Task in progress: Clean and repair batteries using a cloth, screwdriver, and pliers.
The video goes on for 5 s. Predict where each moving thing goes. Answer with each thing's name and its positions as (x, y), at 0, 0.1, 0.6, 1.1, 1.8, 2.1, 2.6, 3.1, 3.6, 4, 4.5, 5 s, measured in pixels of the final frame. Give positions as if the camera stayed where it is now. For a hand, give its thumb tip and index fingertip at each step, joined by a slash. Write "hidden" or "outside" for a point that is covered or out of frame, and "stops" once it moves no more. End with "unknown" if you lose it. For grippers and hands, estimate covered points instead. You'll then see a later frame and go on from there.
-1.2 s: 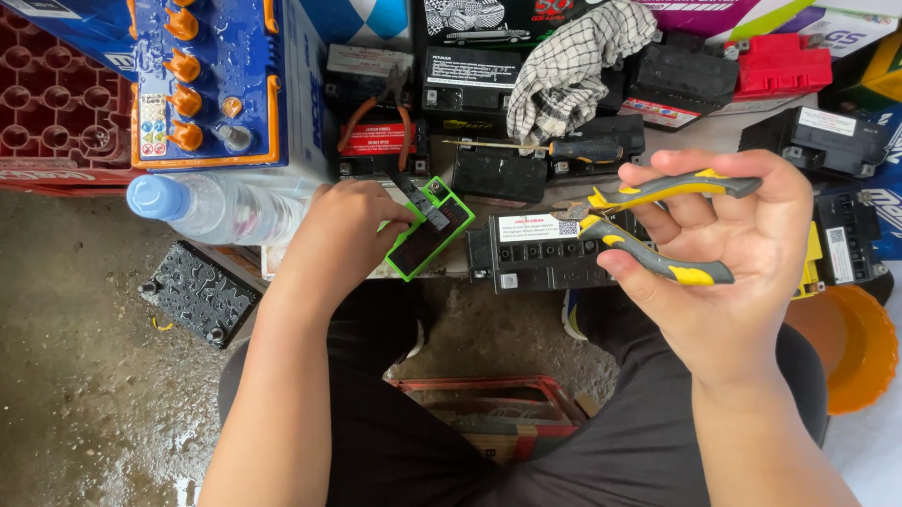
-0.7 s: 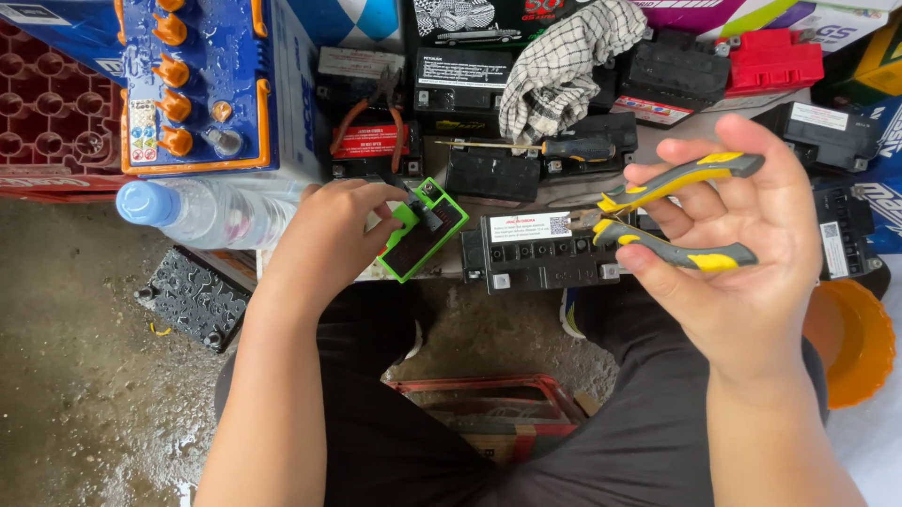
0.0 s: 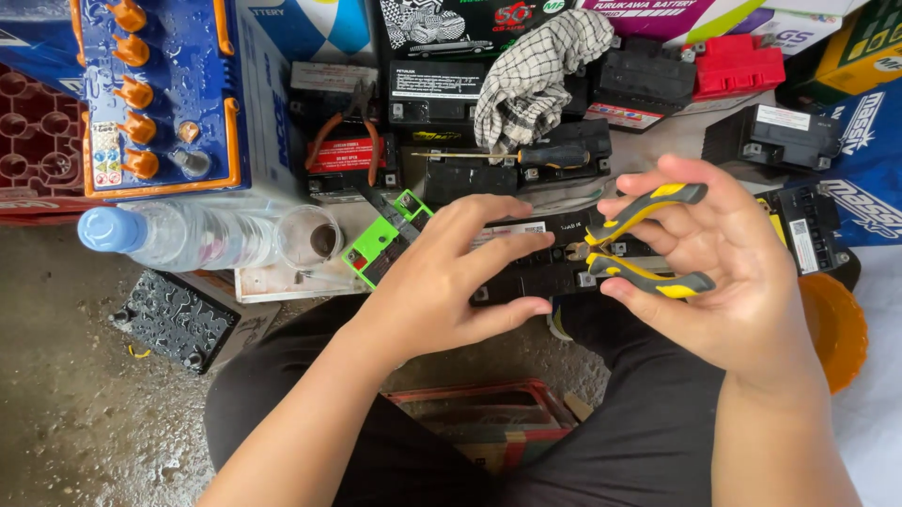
yellow and grey cutting pliers: (627, 245) (626, 248) (622, 253) (627, 241) (628, 236) (592, 235) (581, 220) (594, 220) (605, 220) (624, 211) (655, 236) (645, 251)
left hand: (547, 309)/(546, 235) (549, 302)/(548, 238) (550, 301)/(547, 227) (552, 296)/(554, 243) (545, 257)/(547, 245) (502, 255)/(496, 249) (365, 242)/(380, 203) (368, 247)/(385, 208) (365, 252)/(382, 216) (357, 247)/(381, 211) (498, 282)/(491, 212) (563, 300)/(557, 247)
right hand: (612, 290)/(662, 169) (610, 294)/(659, 183) (606, 297)/(657, 206) (612, 268)/(678, 192) (613, 268)/(684, 187) (578, 276)/(650, 184) (566, 252)/(640, 170) (584, 247)/(665, 166) (593, 246)/(676, 167) (609, 237)/(700, 156) (634, 276)/(707, 136) (621, 298)/(686, 199)

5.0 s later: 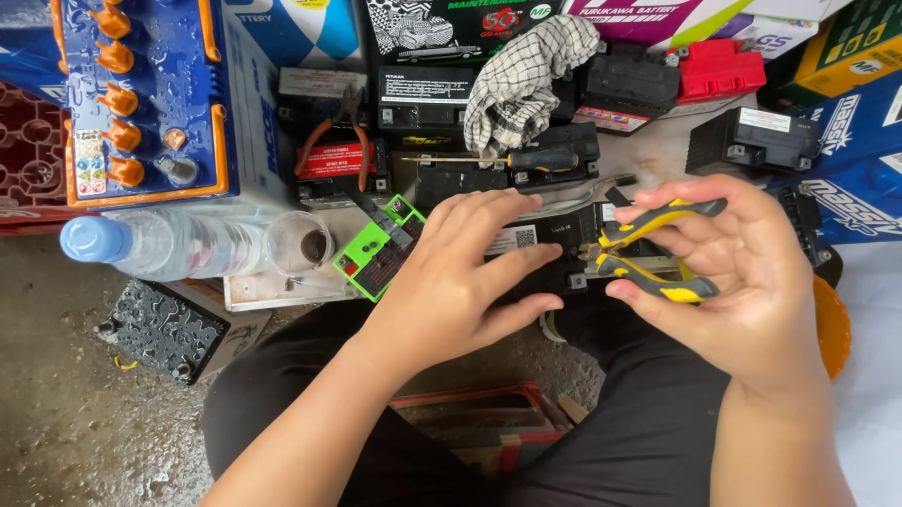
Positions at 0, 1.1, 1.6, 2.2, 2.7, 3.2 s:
yellow and grey cutting pliers: (640, 251) (654, 240) (574, 231) (522, 205) (571, 163) (616, 134)
left hand: (561, 300)/(554, 248) (567, 268)/(575, 250) (476, 248)/(477, 256) (374, 276)/(376, 270) (373, 275)/(375, 273) (369, 263)/(367, 217)
right hand: (617, 298)/(678, 200) (640, 272)/(719, 198) (562, 272)/(630, 179) (510, 236)/(571, 154) (560, 180)/(633, 93) (608, 138)/(677, 80)

